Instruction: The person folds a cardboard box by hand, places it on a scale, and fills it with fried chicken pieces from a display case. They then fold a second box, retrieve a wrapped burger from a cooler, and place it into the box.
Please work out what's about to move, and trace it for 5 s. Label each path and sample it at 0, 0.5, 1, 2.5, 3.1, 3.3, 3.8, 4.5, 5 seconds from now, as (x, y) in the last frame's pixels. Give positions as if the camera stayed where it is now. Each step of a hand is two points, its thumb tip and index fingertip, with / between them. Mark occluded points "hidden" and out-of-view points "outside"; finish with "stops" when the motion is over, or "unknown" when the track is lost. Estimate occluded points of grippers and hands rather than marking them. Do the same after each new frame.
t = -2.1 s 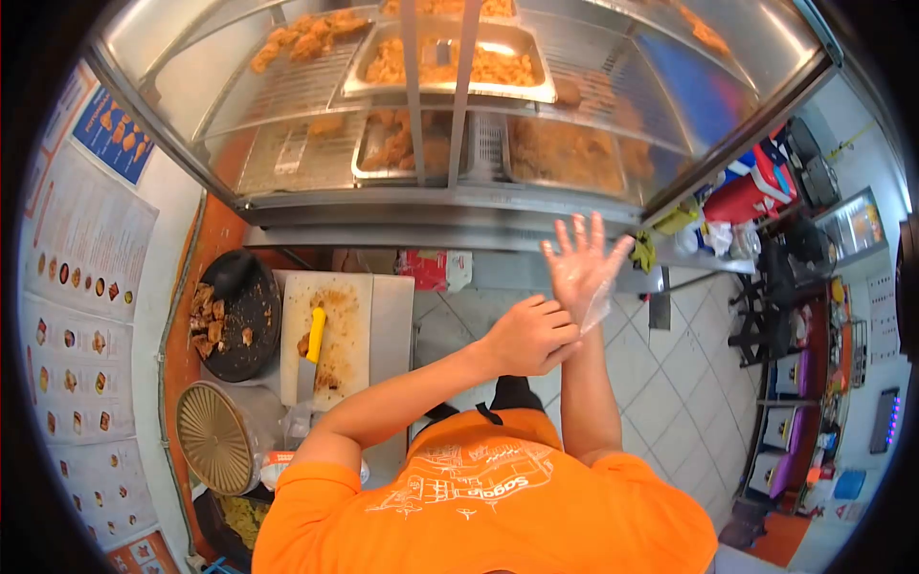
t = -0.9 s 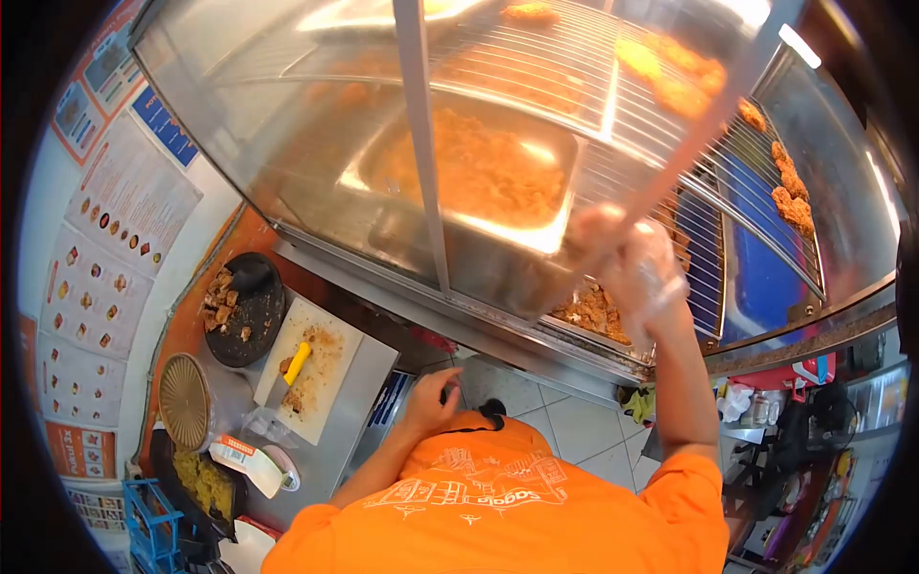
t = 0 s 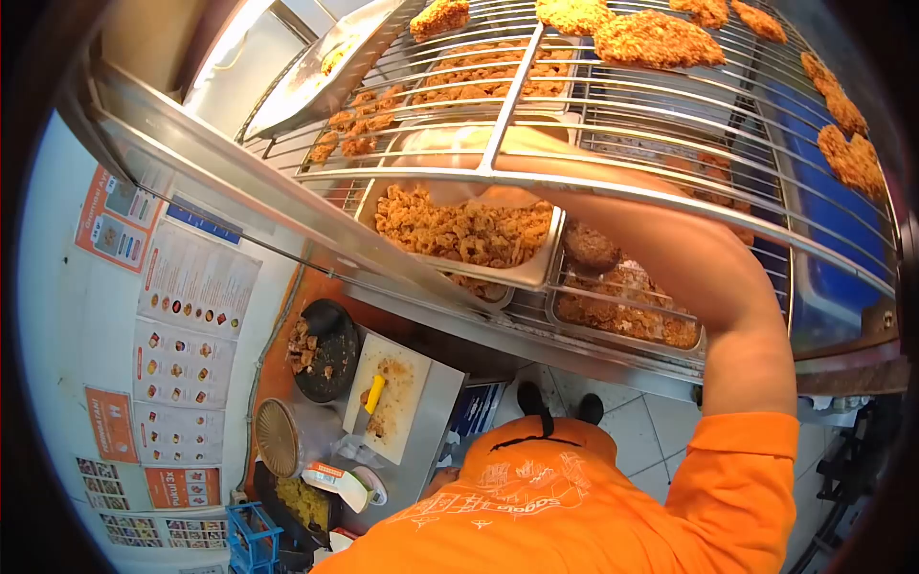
handful of fried chicken pieces: hidden hidden (461, 165) (346, 468) (349, 467) (348, 476) (356, 491) stops
left hand: (460, 463)/(461, 463) (471, 464)/(475, 462) (491, 496)/(495, 494) (338, 488)/(350, 473) (337, 526)/(343, 517) (353, 528)/(346, 526) (388, 528)/(382, 523) (387, 536)/(379, 529) (390, 511)/(371, 493)
right hand: (446, 182)/(433, 177) (420, 211)/(407, 206) (421, 166)/(411, 153) (323, 471)/(325, 465) (336, 484)/(335, 477) (337, 492)/(334, 483) (328, 486)/(323, 488) (332, 501)/(321, 492) (402, 455)/(408, 465)

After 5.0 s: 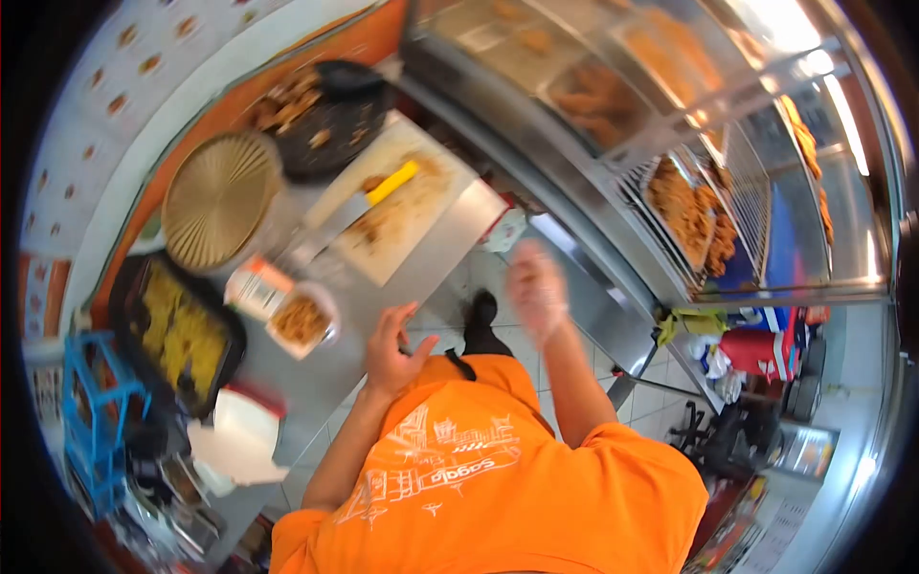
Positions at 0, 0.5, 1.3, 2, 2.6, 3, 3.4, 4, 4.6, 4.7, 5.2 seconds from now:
left hand: (433, 339)/(413, 305) (503, 303)/(488, 285) (462, 367)/(446, 368) (315, 379)/(292, 366) (293, 421)/(280, 407) (369, 405)/(359, 405) (405, 390)/(387, 384) (472, 287)/(459, 285) (548, 238)/(535, 234) (540, 239)/(527, 236) (424, 329)/(419, 325)
right hand: (530, 245)/(530, 261) (690, 95)/(691, 94) (688, 65)/(686, 65) (686, 172)/(677, 165) (316, 278)/(310, 267) (384, 269)/(382, 277) (370, 293)/(370, 293) (709, 101)/(708, 97) (699, 89)/(696, 78) (708, 93)/(706, 80) (615, 183)/(608, 160)

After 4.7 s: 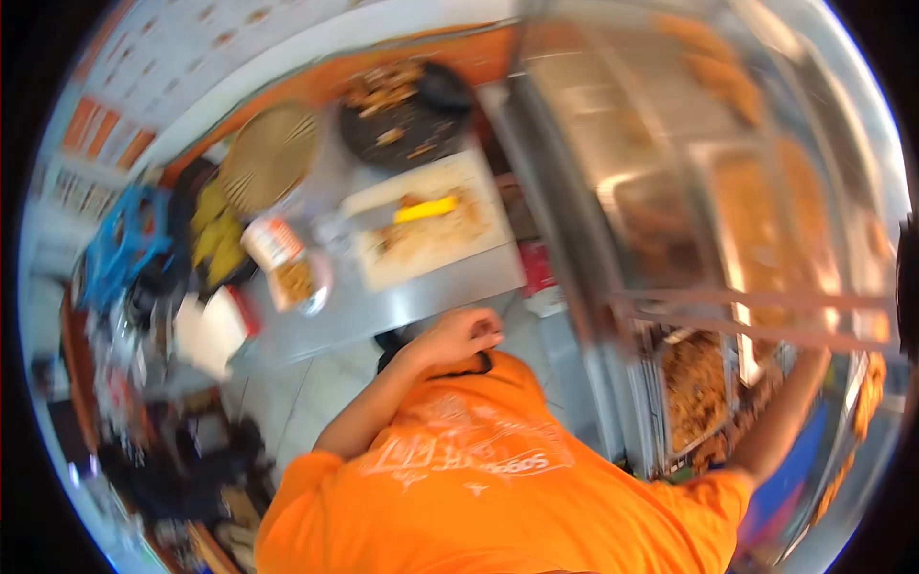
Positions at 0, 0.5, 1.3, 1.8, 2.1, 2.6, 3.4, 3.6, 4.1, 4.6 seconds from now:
white and orange takeout box: (283, 265) (283, 265) (283, 265) (283, 265) (283, 265) (283, 265) (288, 276) (269, 271) (154, 346) (149, 393)
sliding glass display door: (725, 215) (725, 215) (725, 215) (725, 215) (715, 203) (696, 220) (162, 453) stops
left hand: (500, 341)/(495, 330) (362, 351)/(365, 344) (315, 367)/(312, 346) (436, 267)/(435, 261) (394, 196)/(376, 184) (249, 265)/(239, 260) (288, 296)/(273, 272) (264, 284)/(253, 263) (146, 362)/(141, 347) (146, 405)/(153, 401)
right hand: (804, 275)/(811, 257) (557, 346)/(572, 315) (333, 274)/(345, 259) (433, 325)/(441, 298) (694, 312)/(703, 319) (684, 341)/(685, 341) (299, 291)/(288, 268) (266, 295)/(266, 257) (168, 365)/(145, 332) (146, 323)/(152, 312)

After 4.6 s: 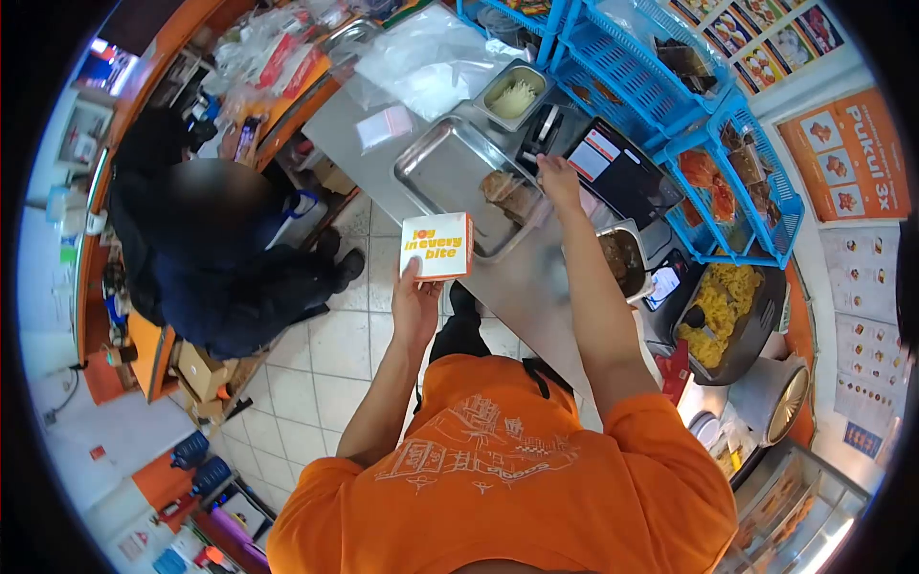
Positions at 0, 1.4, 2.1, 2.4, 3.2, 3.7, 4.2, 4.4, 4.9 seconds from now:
white and orange takeout box: (437, 247) (491, 231) (526, 281) (562, 285) hidden hidden hidden hidden hidden
left hand: (417, 264)/(412, 249) (478, 228)/(490, 222) (520, 291)/(507, 262) (555, 345)/(557, 318) (634, 533)/(633, 526) outside outside outside outside
right hand: (538, 158)/(549, 156) (500, 259)/(542, 217) (528, 373)/(548, 352) (588, 426)/(581, 430) (628, 544)/(624, 537) outside outside outside outside

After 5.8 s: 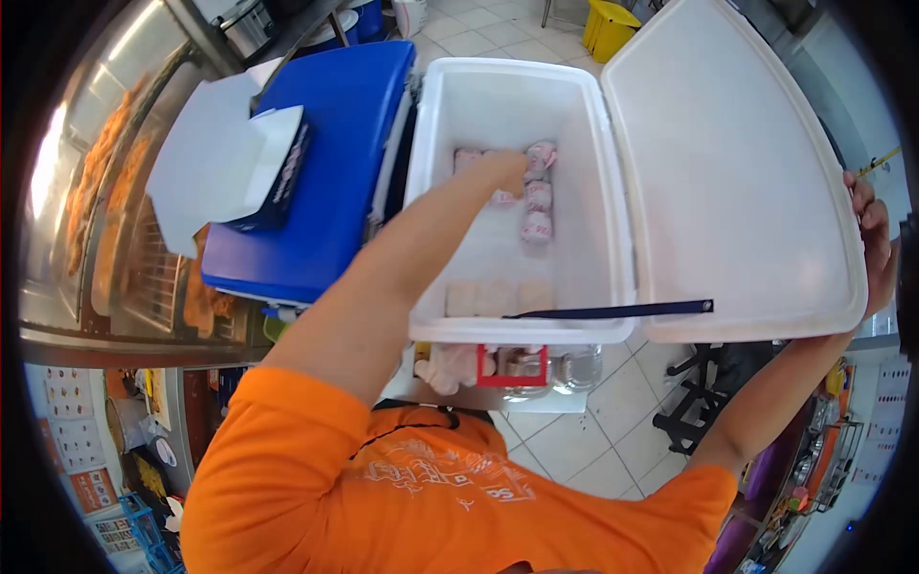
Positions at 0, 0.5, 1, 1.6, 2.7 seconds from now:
red cooler lid: (732, 187) (738, 162) (370, 298) (256, 373) hidden
pink-and-white wrapped burger: (540, 155) (545, 142) (272, 435) (295, 421) hidden
left hand: (517, 191)/(520, 175) (555, 155)/(534, 139) (259, 378)/(250, 371) (283, 417)/(287, 413) (328, 472)/(318, 474)
right hand: (889, 246)/(868, 232) (884, 233)/(855, 233) (330, 328)/(311, 302) (311, 444)/(307, 433) (359, 425)/(362, 420)

